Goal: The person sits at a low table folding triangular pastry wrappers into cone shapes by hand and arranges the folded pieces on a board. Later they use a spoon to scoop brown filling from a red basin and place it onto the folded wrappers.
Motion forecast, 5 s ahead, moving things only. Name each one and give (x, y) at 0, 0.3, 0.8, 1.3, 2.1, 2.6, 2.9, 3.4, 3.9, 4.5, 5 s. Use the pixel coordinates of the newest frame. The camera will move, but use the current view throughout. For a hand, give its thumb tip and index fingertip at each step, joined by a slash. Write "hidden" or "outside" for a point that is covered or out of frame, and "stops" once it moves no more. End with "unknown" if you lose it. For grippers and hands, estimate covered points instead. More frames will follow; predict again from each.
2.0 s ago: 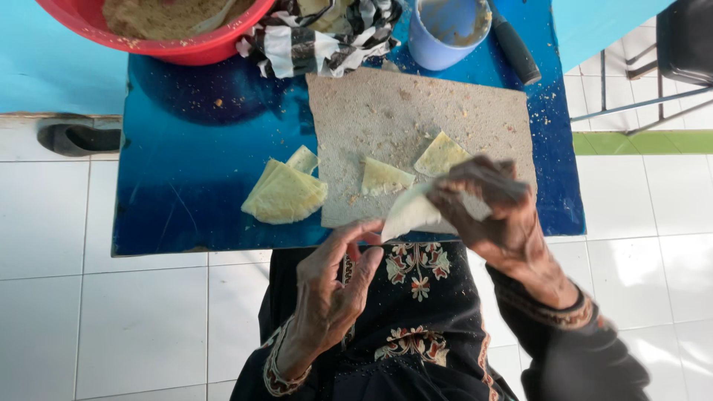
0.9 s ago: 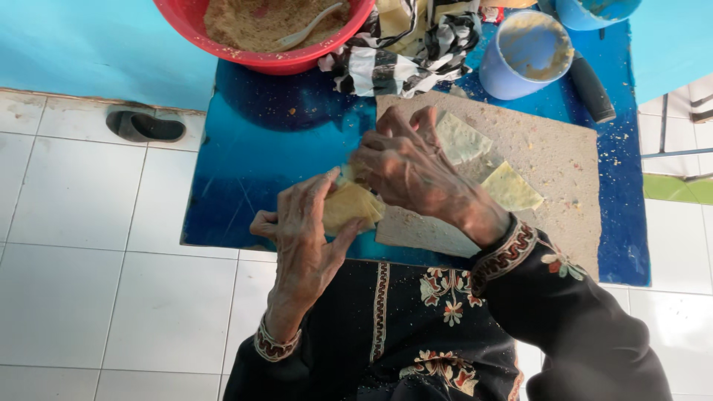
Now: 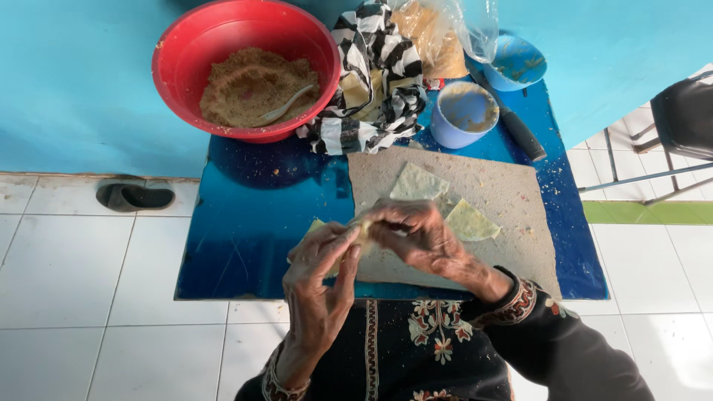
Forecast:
stack of pastry wrappers: (312, 236) (312, 236) (312, 236) (312, 236) (334, 255) (400, 279) (408, 282) (401, 291) (375, 293) (389, 294) (398, 299)
folded pastry wrapper piece: (363, 227) (436, 58) hidden hidden hidden hidden hidden hidden hidden hidden hidden
triangular pastry wrapper: hidden hidden hidden hidden hidden hidden hidden (432, 278) (396, 241) stops
left hand: (358, 250)/(353, 229) (309, 186)/(289, 149) (323, 202)/(309, 170) (315, 198)/(302, 168) (321, 261)/(311, 241) (391, 279)/(371, 251) (410, 310)/(390, 266) (392, 302)/(378, 272) (362, 309)/(352, 275) (389, 315)/(373, 279) (397, 320)/(383, 285)
right hand: (367, 232)/(357, 217) (437, 77)/(432, 70) (355, 69)/(358, 73) (397, 70)/(392, 66) (355, 274)/(352, 235) (399, 320)/(405, 291) (416, 312)/(415, 295) (452, 281)/(441, 273) (408, 262)/(406, 237) (397, 323)/(405, 302) (408, 319)/(412, 307)

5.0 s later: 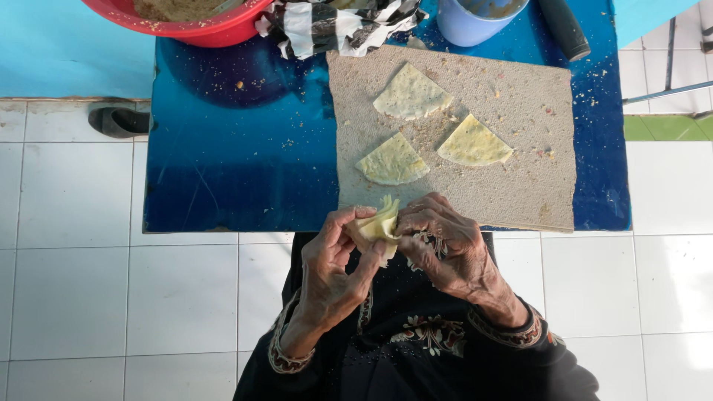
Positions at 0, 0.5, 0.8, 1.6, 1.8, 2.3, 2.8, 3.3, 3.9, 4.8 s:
stack of pastry wrappers: (379, 226) (378, 240) (370, 245) (339, 237) (336, 235) (353, 214) (405, 229) (415, 242) (415, 247) (407, 261)
triangular pastry wrapper: hidden (448, 218) (562, 103) outside hidden hidden hidden hidden hidden hidden
triangular pastry wrapper: hidden hidden hidden hidden hidden hidden hidden hidden (425, 245) (467, 244)
left hand: (385, 246)/(370, 210) (369, 252)/(356, 224) (362, 253)/(347, 226) (330, 245)/(318, 222) (327, 242)/(315, 219) (348, 234)/(331, 197) (412, 252)/(394, 211) (430, 264)/(409, 222) (437, 269)/(416, 226) (401, 265)/(392, 237)
right hand: (397, 245)/(402, 233) (472, 222)/(464, 213) (568, 109)/(574, 105) outside outside (381, 206)/(363, 180) (431, 257)/(433, 234) (444, 263)/(439, 251) (450, 258)/(436, 253) (489, 253)/(484, 237)

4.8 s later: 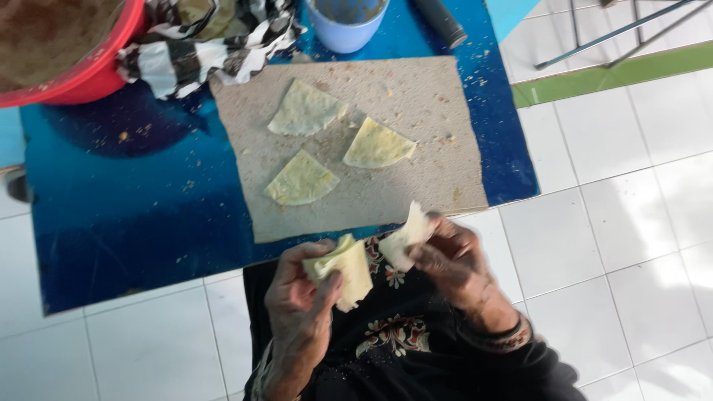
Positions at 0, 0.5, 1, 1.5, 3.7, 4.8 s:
stack of pastry wrappers: (344, 270) (334, 256) (355, 237) (360, 242) (295, 245) (351, 238)
triangular pastry wrapper: (405, 237) (431, 87) (436, 92) stops
left hand: (337, 276)/(323, 250) (325, 263)/(309, 236) (351, 253)/(336, 219) (373, 261)/(351, 227) (285, 254)/(276, 231) (358, 267)/(353, 239)
right hand: (417, 244)/(411, 229) (449, 102)/(441, 89) (391, 247)/(388, 216) (388, 264)/(386, 240) (268, 68)/(244, 52) (371, 265)/(375, 245)

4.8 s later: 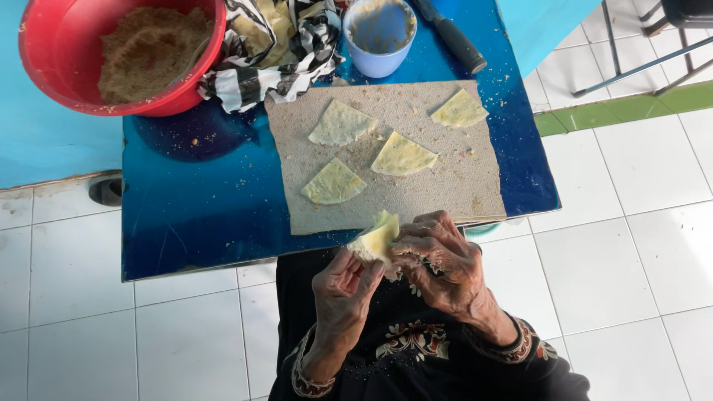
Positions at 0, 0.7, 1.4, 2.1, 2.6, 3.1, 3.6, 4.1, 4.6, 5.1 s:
stack of pastry wrappers: (375, 239) (380, 245) (383, 251) (383, 255) (370, 263) (369, 255) (386, 252) (372, 267) (351, 263) (355, 254)
triangular pastry wrapper: hidden hidden hidden hidden (457, 225) (463, 190) stops
triangular pastry wrapper: hidden hidden hidden hidden hidden hidden hidden (423, 244) (412, 102) (407, 110)
left hand: (380, 267)/(377, 242) (384, 266)/(380, 242) (397, 271)/(387, 243) (396, 273)/(386, 245) (369, 272)/(363, 249) (368, 266)/(361, 240) (392, 273)/(382, 239) (367, 278)/(363, 248) (350, 274)/(343, 246) (354, 267)/(348, 237)
right hand: (392, 264)/(396, 244) (396, 270)/(395, 254) (407, 269)/(400, 260) (408, 270)/(402, 265) (475, 229)/(472, 222) (474, 218)/(473, 201) (404, 271)/(407, 257) (453, 241)/(435, 233) (427, 111)/(427, 102) (416, 145)/(412, 118)

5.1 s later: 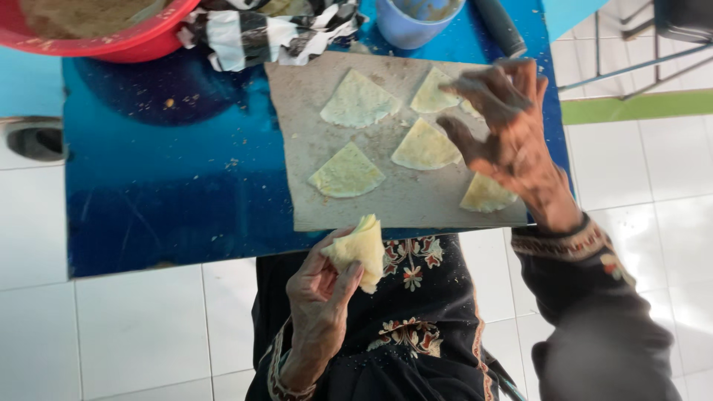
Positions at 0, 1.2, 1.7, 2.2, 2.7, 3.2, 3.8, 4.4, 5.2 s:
stack of pastry wrappers: (360, 251) (337, 269) (310, 273) (304, 262) (346, 259) (348, 259) (303, 270) (263, 268) (249, 260)
triangular pastry wrapper: hidden (424, 246) (400, 197) (406, 199) stops
triangular pastry wrapper: hidden hidden hidden hidden hidden hidden (369, 207) (275, 134) (255, 178)
left hand: (359, 266)/(351, 230) (335, 285)/(322, 248) (309, 290)/(294, 255) (303, 282)/(288, 244) (351, 287)/(332, 239) (356, 284)/(338, 243) (305, 278)/(287, 247) (261, 275)/(244, 248) (272, 279)/(242, 243)
right hand: (441, 134)/(444, 103) (446, 255)/(437, 242) (412, 221)/(411, 206) (420, 235)/(418, 224) (361, 292)/(364, 272) (364, 287)/(366, 273) (392, 206)/(381, 200) (292, 151)/(288, 144) (269, 289)/(260, 256)

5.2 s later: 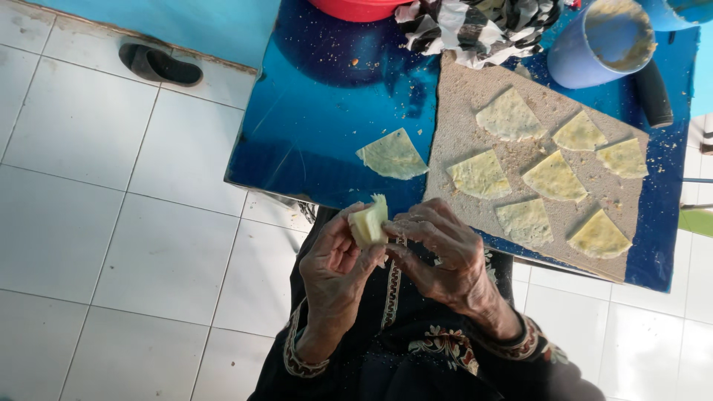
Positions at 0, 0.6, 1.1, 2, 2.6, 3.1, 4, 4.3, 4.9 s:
stack of pastry wrappers: (369, 224) (376, 238) (329, 230) (350, 239) (333, 238) (332, 227) (365, 230) (355, 237) (353, 235)
triangular pastry wrapper: hidden (398, 237) (314, 110) (321, 121) stops
triangular pastry wrapper: hidden hidden hidden (379, 240) (402, 95) (375, 96) stops
triangular pastry wrapper: hidden hidden hidden hidden hidden hidden hidden (393, 228) (446, 74)
left hand: (380, 249)/(359, 208) (377, 243)/(366, 218) (328, 244)/(315, 210) (362, 247)/(341, 215) (330, 240)/(321, 216) (333, 244)/(317, 206) (379, 257)/(358, 216) (357, 247)/(344, 216) (340, 244)/(334, 215)
right hand: (382, 255)/(390, 223) (414, 247)/(406, 241) (331, 128)/(321, 99) (391, 240)/(381, 230) (413, 114)/(416, 106) (386, 127)/(382, 114) (385, 250)/(379, 232) (416, 233)/(403, 224) (460, 84)/(459, 78)

